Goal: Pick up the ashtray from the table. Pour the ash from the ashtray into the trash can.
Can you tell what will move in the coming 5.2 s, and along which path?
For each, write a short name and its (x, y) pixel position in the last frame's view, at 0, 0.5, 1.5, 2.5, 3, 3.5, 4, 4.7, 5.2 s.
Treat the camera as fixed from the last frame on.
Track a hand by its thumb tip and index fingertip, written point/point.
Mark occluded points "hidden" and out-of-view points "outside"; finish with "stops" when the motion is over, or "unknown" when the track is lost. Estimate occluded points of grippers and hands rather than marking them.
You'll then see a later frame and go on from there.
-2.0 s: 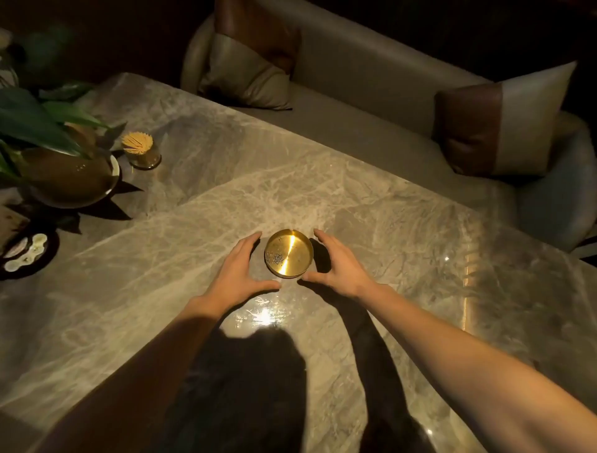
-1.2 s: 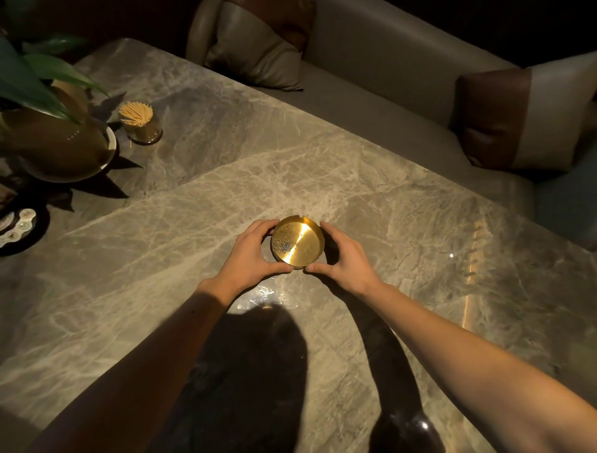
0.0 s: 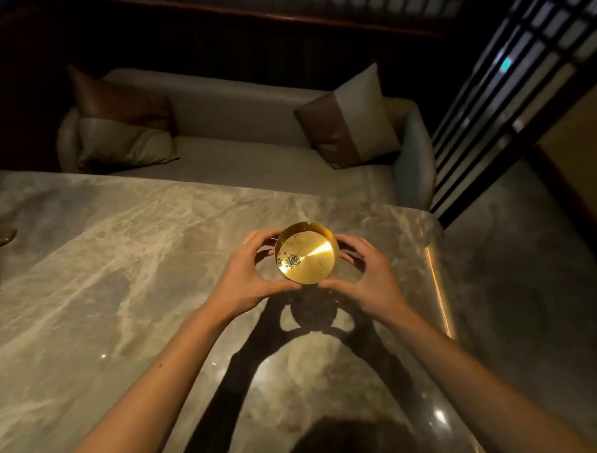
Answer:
round gold metal ashtray: (307, 253) (496, 282) (525, 298) (569, 340) (519, 361) (481, 361) (465, 366) (445, 370) (437, 370)
left hand: (301, 289)/(288, 233) (497, 321)/(470, 257) (531, 332)/(505, 274) (575, 368)/(543, 329) (529, 380)/(500, 353) (494, 375)/(459, 356) (473, 376)/(454, 367) (447, 372)/(435, 370) (437, 367)/(425, 370)
right hand: (317, 289)/(329, 237) (509, 321)/(520, 264) (547, 335)/(545, 289) outside/(571, 333) (541, 379)/(522, 355) (500, 372)/(486, 357) (479, 373)/(470, 361) (455, 371)/(450, 369) (446, 369)/(442, 372)

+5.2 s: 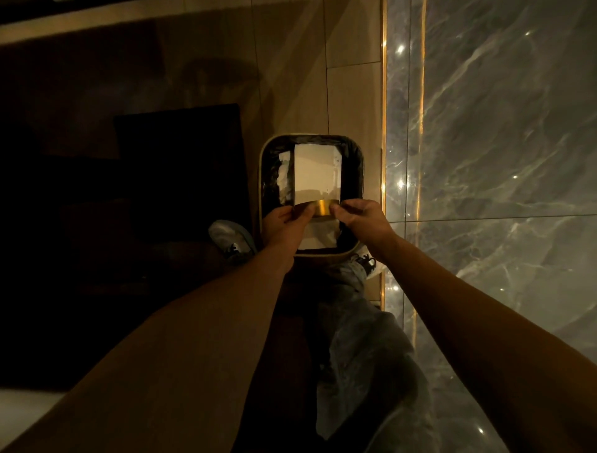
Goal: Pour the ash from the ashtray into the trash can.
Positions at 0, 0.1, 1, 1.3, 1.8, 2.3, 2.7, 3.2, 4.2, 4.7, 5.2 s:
left hand: (313, 207)/(301, 209) (308, 207)/(300, 209) (316, 229)/(298, 190) (319, 234)/(296, 185) (320, 235)/(306, 177) (321, 231)/(301, 180) (325, 230)/(303, 178) (327, 235)/(305, 184) (324, 234)/(305, 180) (328, 237)/(308, 183) (331, 235)/(310, 183)
right hand: (333, 207)/(331, 210) (331, 204)/(331, 209) (340, 193)/(333, 200) (342, 200)/(331, 198) (345, 209)/(336, 210) (345, 218)/(336, 192) (338, 228)/(318, 196) (325, 232)/(322, 200) stops

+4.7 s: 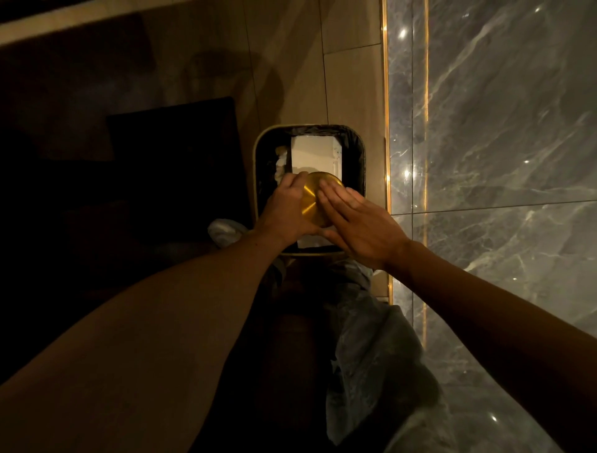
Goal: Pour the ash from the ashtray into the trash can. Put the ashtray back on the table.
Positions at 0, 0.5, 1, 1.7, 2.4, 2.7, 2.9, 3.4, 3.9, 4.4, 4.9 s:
round gold metal ashtray: (317, 198) (315, 199) (317, 202) (314, 201) (327, 193) (337, 193) (341, 193) (372, 182) (470, 149) hidden hidden
left hand: (328, 234)/(306, 177) (332, 232)/(308, 177) (330, 235)/(306, 178) (322, 235)/(297, 177) (335, 185)/(326, 198) (315, 179)/(320, 179) (314, 173)/(328, 166) (375, 199)/(351, 140) (464, 338)/outside unknown
right hand: (321, 229)/(322, 192) (323, 228)/(323, 193) (322, 227)/(322, 193) (324, 216)/(327, 182) (352, 184)/(345, 185) (365, 175)/(360, 184) (367, 172)/(364, 178) (421, 173)/(406, 159) outside unknown

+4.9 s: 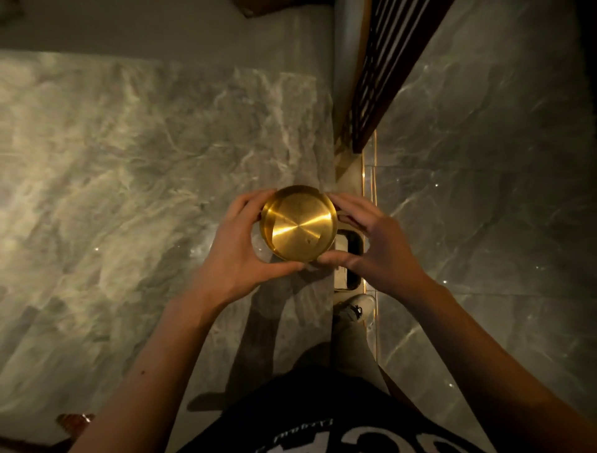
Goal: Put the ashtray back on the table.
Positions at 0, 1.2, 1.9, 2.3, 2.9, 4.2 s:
round gold metal ashtray: (298, 223) (13, 308) outside outside outside outside
left hand: (304, 268)/(282, 193) (17, 365)/outside outside outside outside outside
right hand: (319, 262)/(327, 196) (42, 345)/(57, 264) outside outside outside outside

